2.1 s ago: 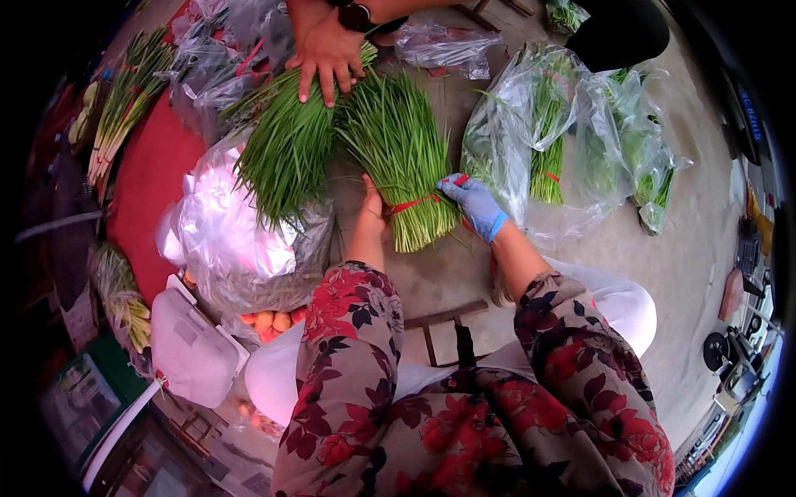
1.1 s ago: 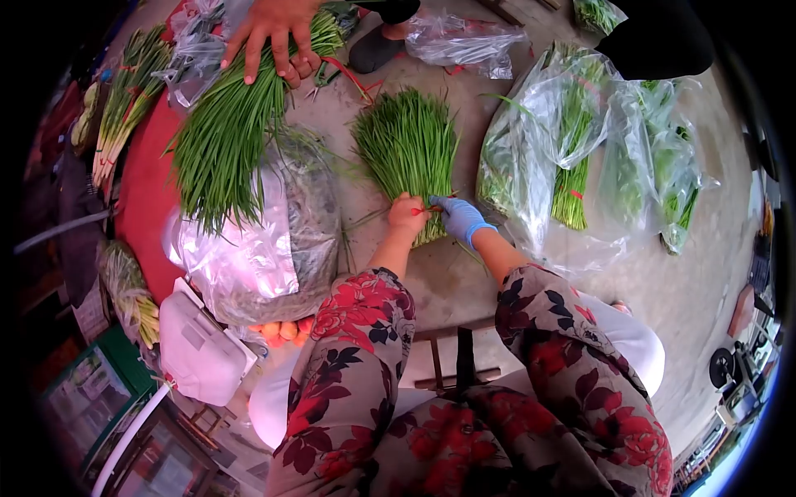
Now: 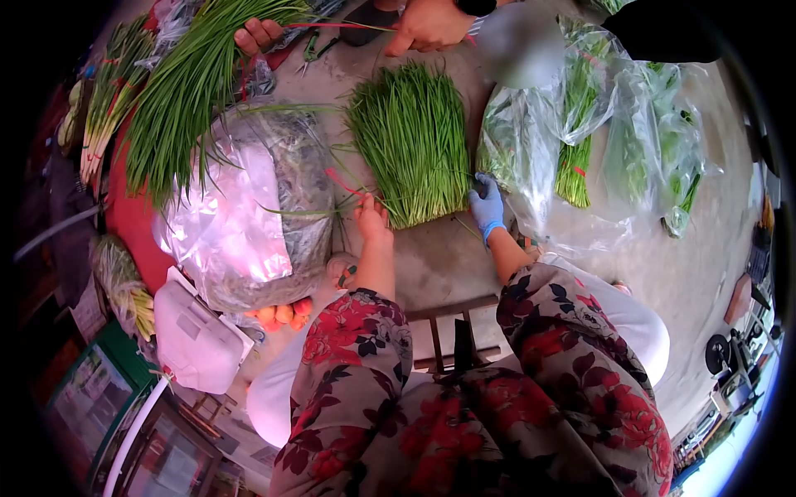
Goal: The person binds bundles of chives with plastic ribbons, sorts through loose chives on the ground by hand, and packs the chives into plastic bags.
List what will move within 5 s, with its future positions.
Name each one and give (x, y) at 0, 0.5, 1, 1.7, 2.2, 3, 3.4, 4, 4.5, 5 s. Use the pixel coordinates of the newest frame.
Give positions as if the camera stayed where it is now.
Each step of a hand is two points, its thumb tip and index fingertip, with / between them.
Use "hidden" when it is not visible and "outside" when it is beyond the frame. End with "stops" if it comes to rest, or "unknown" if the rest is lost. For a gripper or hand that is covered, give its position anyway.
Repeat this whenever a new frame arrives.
red plastic ribbon: (348, 189) (366, 201) (366, 191) (367, 200) (526, 191) (482, 114) (523, 31) (471, 80) stops
single chive stalk: (336, 210) (330, 227) (304, 278) (307, 494) (382, 323) hidden hidden hidden hidden hidden
left hand: (366, 193)/(365, 197) (359, 211)/(356, 212) (335, 263)/(334, 263) outside/(321, 490) (397, 322)/(349, 293) (451, 290)/(441, 272) (447, 286)/(445, 275) (487, 291)/(484, 282) (395, 225)/(394, 199) (409, 199)/(423, 179)
right hand: (471, 188)/(478, 177) (453, 250)/(457, 247) (466, 275)/(470, 290) (403, 440)/(404, 409) (550, 347)/(564, 330) (539, 108)/(530, 103) (552, 79)/(577, 34) (541, 258)/(535, 234) (422, 216)/(404, 182) (457, 212)/(439, 184)

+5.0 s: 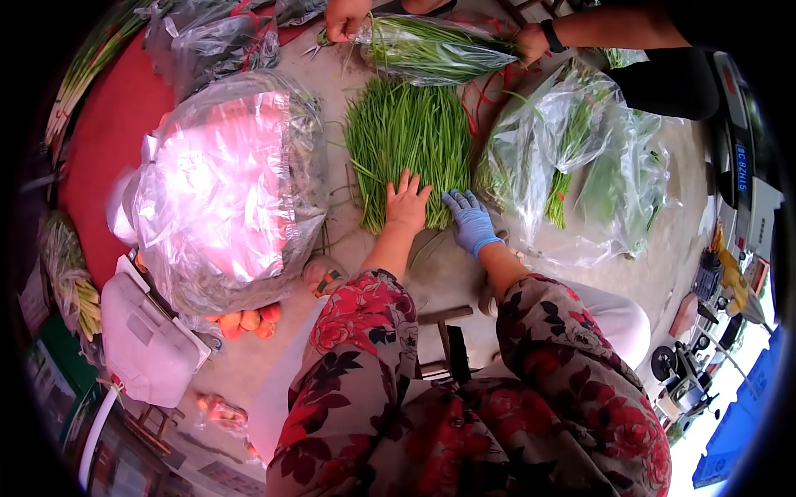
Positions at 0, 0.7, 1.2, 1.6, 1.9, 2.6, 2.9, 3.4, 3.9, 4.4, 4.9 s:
left hand: (414, 204)/(428, 187) (429, 209)/(444, 190) (426, 214)/(439, 193) (432, 214)/(438, 194) (445, 208)/(443, 194) (436, 205)/(434, 200) (440, 195)/(433, 193) (434, 190)/(429, 191) (425, 154)/(425, 157) (406, 169)/(411, 169) (414, 175)/(417, 175)
right hand: (459, 223)/(445, 193) (451, 189)/(448, 182) (446, 176)/(453, 177) (461, 182)/(459, 183) (454, 199)/(453, 196) (444, 191)/(450, 191) (441, 188)/(441, 186) (433, 203)/(432, 186) (434, 194)/(434, 192) (448, 152)/(449, 148) (445, 149)/(448, 149)

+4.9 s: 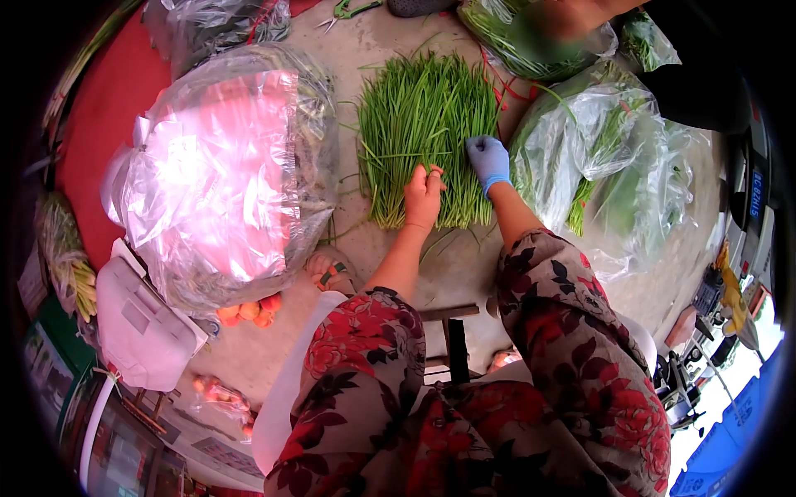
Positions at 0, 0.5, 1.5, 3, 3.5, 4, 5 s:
left hand: (435, 172)/(438, 172) (434, 172)/(436, 172) (423, 166)/(430, 166) (371, 190)/(374, 191) (400, 162)/(371, 147) (389, 155)/(392, 161) (438, 160)/(444, 159)
right hand: (469, 143)/(472, 143) (476, 145)/(480, 150) (439, 165)/(433, 170) (416, 149)/(414, 151) (476, 173)/(471, 175) (477, 160)/(470, 154) (446, 181)/(449, 175)

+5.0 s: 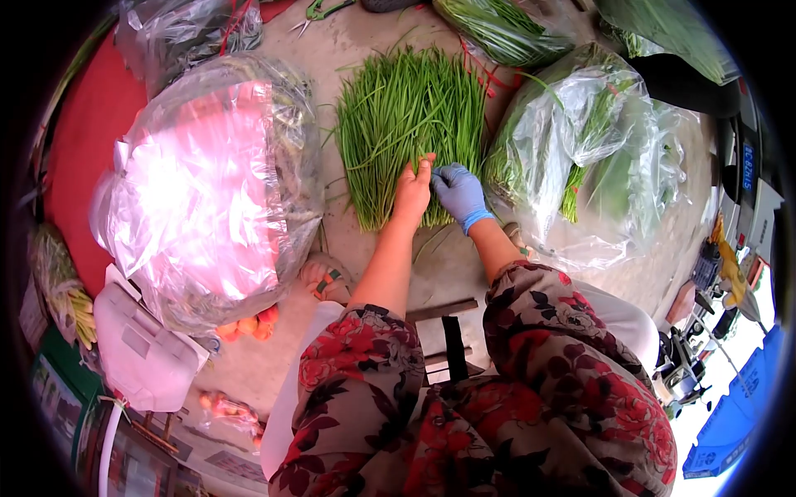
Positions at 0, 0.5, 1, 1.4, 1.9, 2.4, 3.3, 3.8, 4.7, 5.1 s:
bunch of thin green chives: (410, 134) (412, 136) (411, 136) (409, 132) (428, 132) stops
left hand: (424, 159)/(431, 157) (393, 164)/(403, 170) (402, 164)/(409, 169) (410, 169)/(417, 172) (423, 228)/(439, 228) (620, 416)/(623, 415) (596, 243)/(592, 220) (569, 187)/(551, 163) (669, 121)/(667, 78) (643, 119)/(639, 95)
right hand: (434, 179)/(436, 173) (462, 157)/(460, 153) (437, 156)/(443, 162) (435, 165)/(433, 167) (454, 253)/(451, 238) (601, 427)/(607, 406) (652, 265)/(648, 248) (616, 213)/(619, 207) (623, 105)/(628, 101) (622, 100)/(623, 95)

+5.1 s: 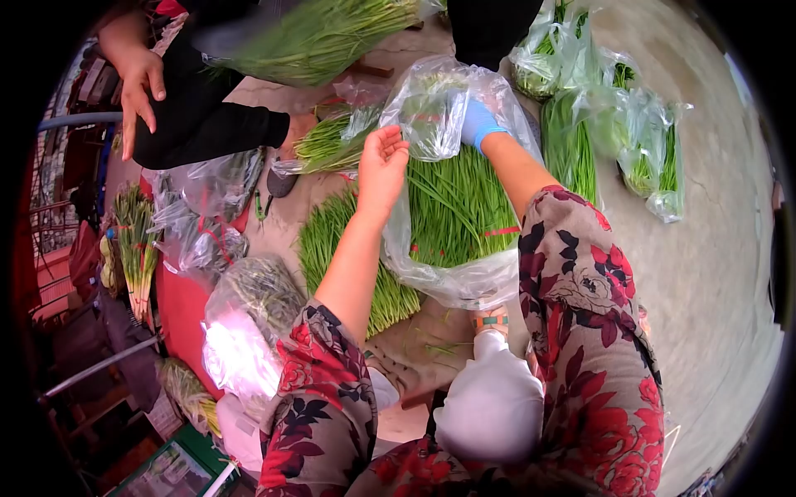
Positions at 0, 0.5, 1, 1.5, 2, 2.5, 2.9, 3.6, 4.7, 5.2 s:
large chive bundle tied with red ribbon: hidden (487, 220) (458, 247) (429, 294) outside outside outside (306, 486) (313, 461) (301, 461)
left hand: (406, 150)/(394, 124) (437, 201)/(383, 127) (447, 230)/(418, 178) (422, 303)/(381, 258) outside outside outside/(334, 493) outside/(334, 467) (338, 491)/(333, 459) (341, 487)/(319, 467)
right hand: (440, 115)/(445, 104) (478, 275)/(473, 272) (469, 322)/(468, 318) (467, 258)/(435, 279) (397, 473)/(362, 464) outside/(415, 487) outside outside/(340, 487) (369, 493)/(357, 452) (355, 483)/(374, 420)

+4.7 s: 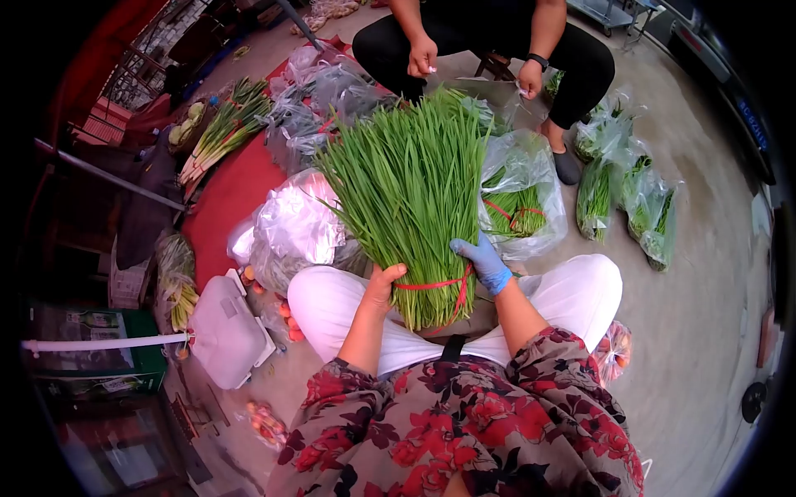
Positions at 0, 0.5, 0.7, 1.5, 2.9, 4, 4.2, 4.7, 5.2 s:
large chive bundle tied with red ribbon: (417, 209) (404, 208) (408, 200) (475, 199) (437, 186) (445, 199) (439, 207) (408, 185) (361, 191)
left hand: (400, 266)/(406, 246) (412, 254)/(399, 236) (419, 247)/(401, 230) (483, 249)/(461, 209) (415, 236)/(407, 217) (383, 242)/(392, 222) (388, 238)/(414, 231) (386, 220)/(415, 214) (368, 225)/(398, 211)
right hand: (452, 244)/(451, 220) (444, 234)/(476, 201) (442, 228)/(473, 204) (495, 212)/(468, 212) (466, 223)/(468, 202) (479, 228)/(468, 218) (475, 228)/(459, 221) (458, 202)/(466, 175) (362, 231)/(340, 197)

